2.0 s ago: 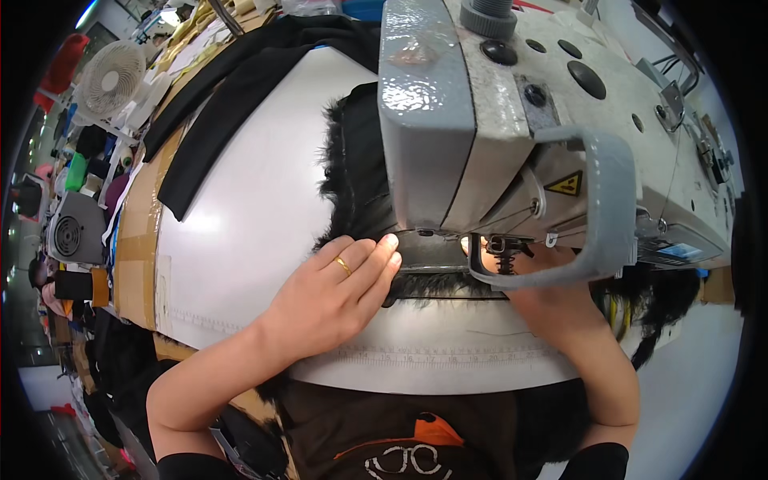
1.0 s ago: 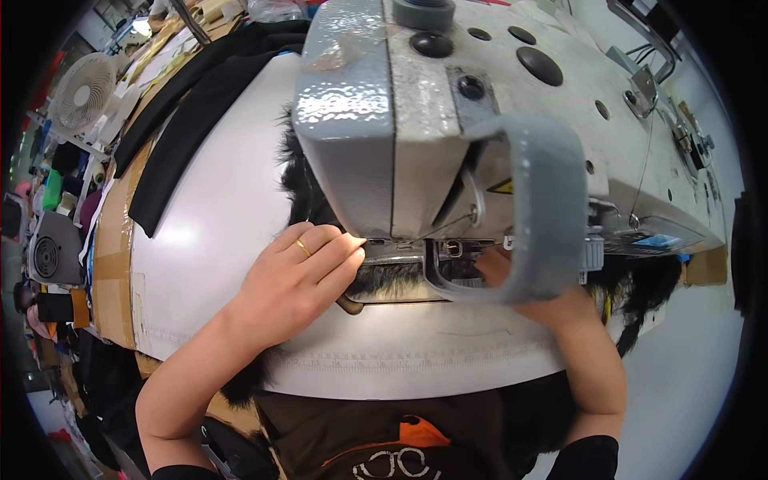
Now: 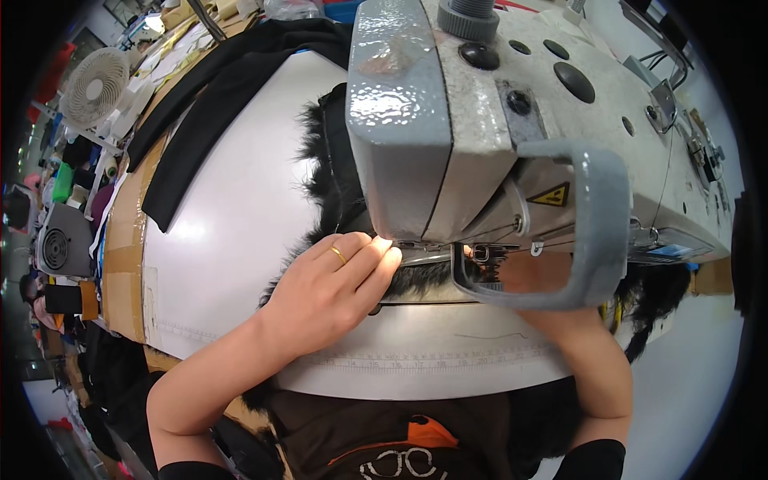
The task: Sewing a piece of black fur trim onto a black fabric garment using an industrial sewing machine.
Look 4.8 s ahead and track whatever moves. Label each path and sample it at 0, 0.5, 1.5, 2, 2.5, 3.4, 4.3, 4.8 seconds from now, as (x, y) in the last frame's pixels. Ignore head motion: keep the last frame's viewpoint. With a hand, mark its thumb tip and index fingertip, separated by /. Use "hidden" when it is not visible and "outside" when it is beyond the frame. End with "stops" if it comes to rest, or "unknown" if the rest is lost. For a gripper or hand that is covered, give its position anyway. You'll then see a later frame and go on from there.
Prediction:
black garment with fur trim: (343, 186) (352, 185) (364, 176) (366, 170) (365, 169) (375, 176) (358, 160) (352, 154)
left hand: (366, 286)/(387, 258) (367, 281)/(382, 260) (378, 276)/(403, 247) (385, 262)/(399, 244) (384, 265)/(398, 243) (377, 277)/(392, 263) (365, 253)/(374, 242) (361, 246)/(377, 231)
right hand: (499, 272)/(490, 256) (503, 270)/(481, 251) (511, 261)/(504, 243) (518, 266)/(511, 247) (516, 272)/(515, 260) (467, 287)/(439, 264) (488, 271)/(483, 261) (496, 271)/(471, 252)

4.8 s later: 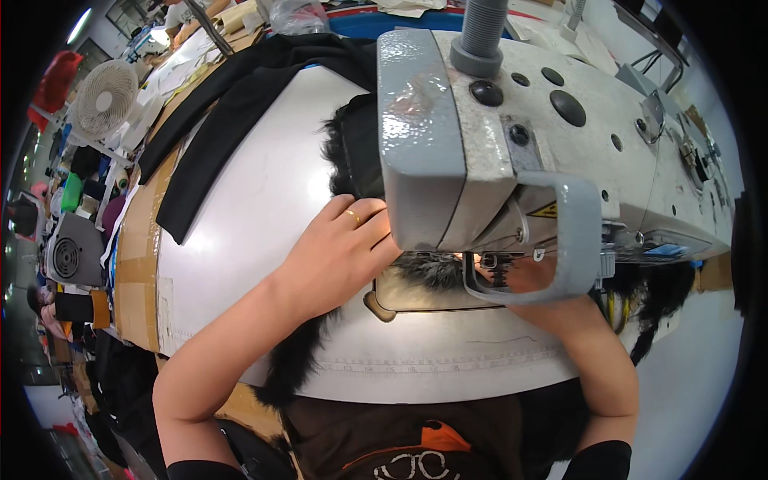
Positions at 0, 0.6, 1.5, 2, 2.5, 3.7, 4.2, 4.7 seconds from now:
black garment with fur trim: (364, 168) (368, 189) (367, 192) (362, 194) (373, 191) (359, 198) (378, 194) (375, 199)
left hand: (375, 257)/(390, 242) (377, 282)/(397, 267) (377, 282)/(389, 272) (374, 283)/(398, 262) (378, 279)/(397, 262) (373, 282)/(391, 268) (378, 297)/(389, 284) (371, 296)/(381, 280)
right hand: (505, 278)/(480, 260) (520, 288)/(503, 276) (487, 286)/(482, 263) (493, 285)/(473, 265) (499, 279)/(474, 268) (504, 291)/(490, 279) (501, 283)/(488, 254) (493, 285)/(478, 274)

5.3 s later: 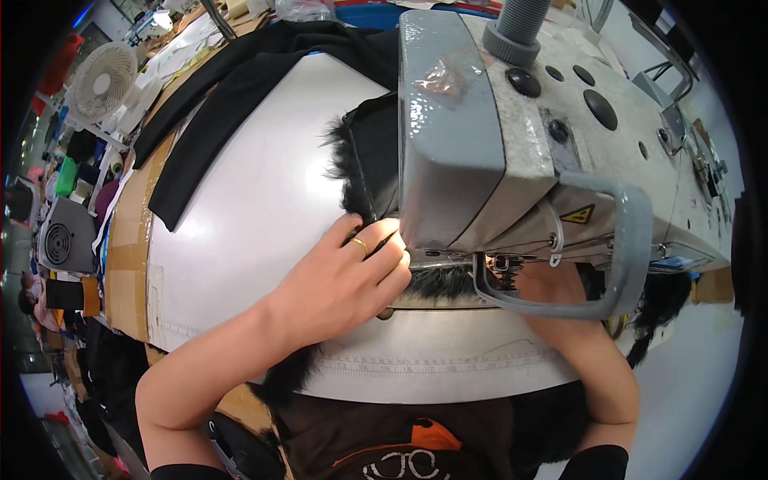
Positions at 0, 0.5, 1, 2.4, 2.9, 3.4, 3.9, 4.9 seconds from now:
black garment with fur trim: (377, 180) (377, 175) (385, 172) (389, 158) (375, 179) (375, 189) (374, 185) (364, 201)
left hand: (383, 284)/(396, 267) (391, 279)/(406, 264) (398, 285)/(409, 271) (368, 245)/(378, 229) (357, 261)/(366, 246) (367, 273)/(392, 254) (376, 271)/(398, 249) (357, 287)/(388, 262)
right hand: (504, 281)/(498, 266) (519, 289)/(511, 269) (524, 276)/(515, 255) (518, 279)/(511, 260) (468, 291)/(453, 256) (501, 286)/(506, 270) (484, 281)/(470, 268) (493, 289)/(459, 265)

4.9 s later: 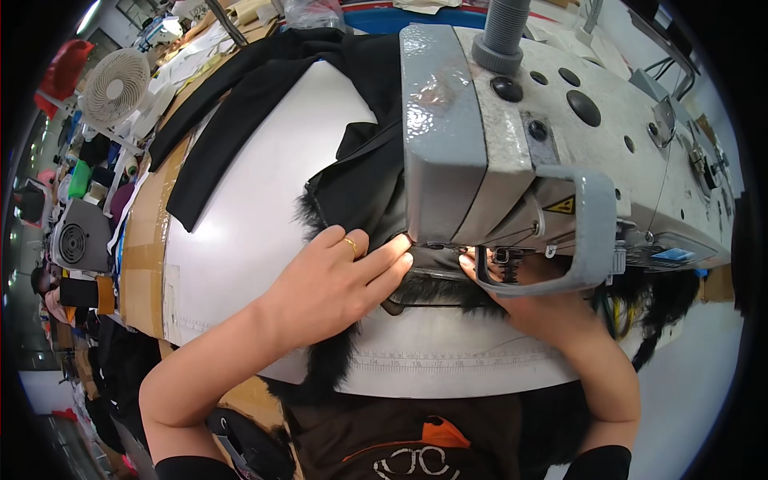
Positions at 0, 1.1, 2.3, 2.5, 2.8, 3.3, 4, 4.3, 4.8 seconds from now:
black garment with fur trim: (374, 202) (378, 196) (385, 191) stops
left hand: (368, 284)/(398, 260) (378, 280)/(397, 264) (388, 275)/(404, 261) (395, 277)/(408, 263) (393, 276)/(406, 263) (392, 278)/(411, 253) (401, 284)/(414, 255) (394, 278)/(402, 261) (394, 275)/(415, 251)
right hand: (501, 287)/(467, 264) (508, 274)/(501, 255) (536, 272)/(524, 243) (536, 278)/(519, 243) (538, 280)/(525, 244) (535, 277)/(528, 251) (546, 273)/(541, 256) (551, 279)/(548, 258) (545, 267)/(543, 245)

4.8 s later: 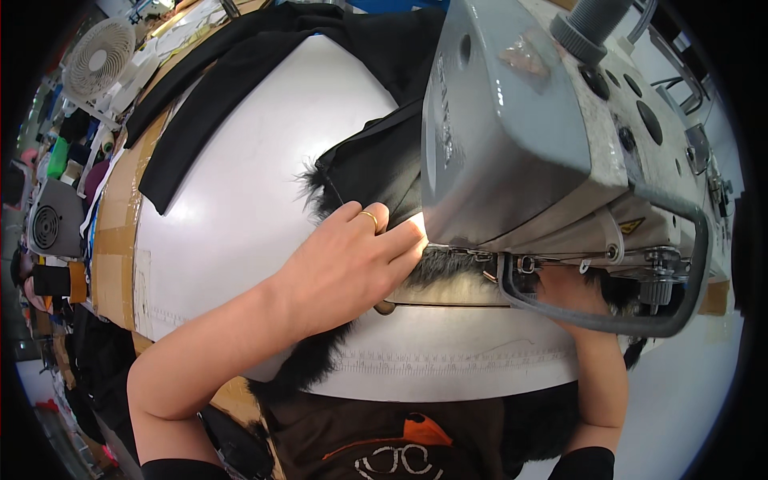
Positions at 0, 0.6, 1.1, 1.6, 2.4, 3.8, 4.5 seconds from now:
black garment with fur trim: (384, 175) (381, 169) (397, 160) (388, 175) (381, 187) stops
left hand: (384, 269)/(407, 245) (388, 263)/(408, 243) (370, 245)/(394, 232) (357, 248)/(384, 232) (366, 264)/(405, 243) (378, 264)/(413, 237) (371, 265)/(413, 242)
right hand: (538, 268)/(537, 246) (534, 271)/(535, 246) (543, 284)/(527, 262) (486, 271)/(481, 247) (529, 268)/(509, 243) (521, 276)/(514, 260) (520, 273)/(519, 251)

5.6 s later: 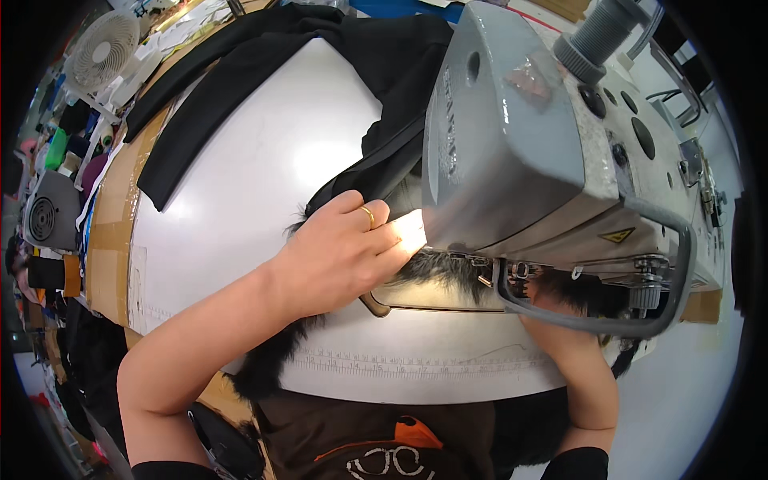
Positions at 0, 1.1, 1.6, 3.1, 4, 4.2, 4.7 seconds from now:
black garment with fur trim: (394, 182) (400, 196) (392, 190) (381, 196) (390, 192) stops
left hand: (380, 261)/(392, 253) (390, 271)/(421, 252) (372, 268)/(401, 245) (367, 273)/(395, 242) (376, 267)/(398, 249) (379, 271)/(397, 253) (380, 266)/(414, 240)
right hand: (518, 282)/(529, 266) (492, 286)/(466, 252) (499, 278)/(461, 252) (500, 282)/(473, 254) (505, 288)/(497, 267) (504, 287)/(498, 266) (492, 282)/(501, 257)

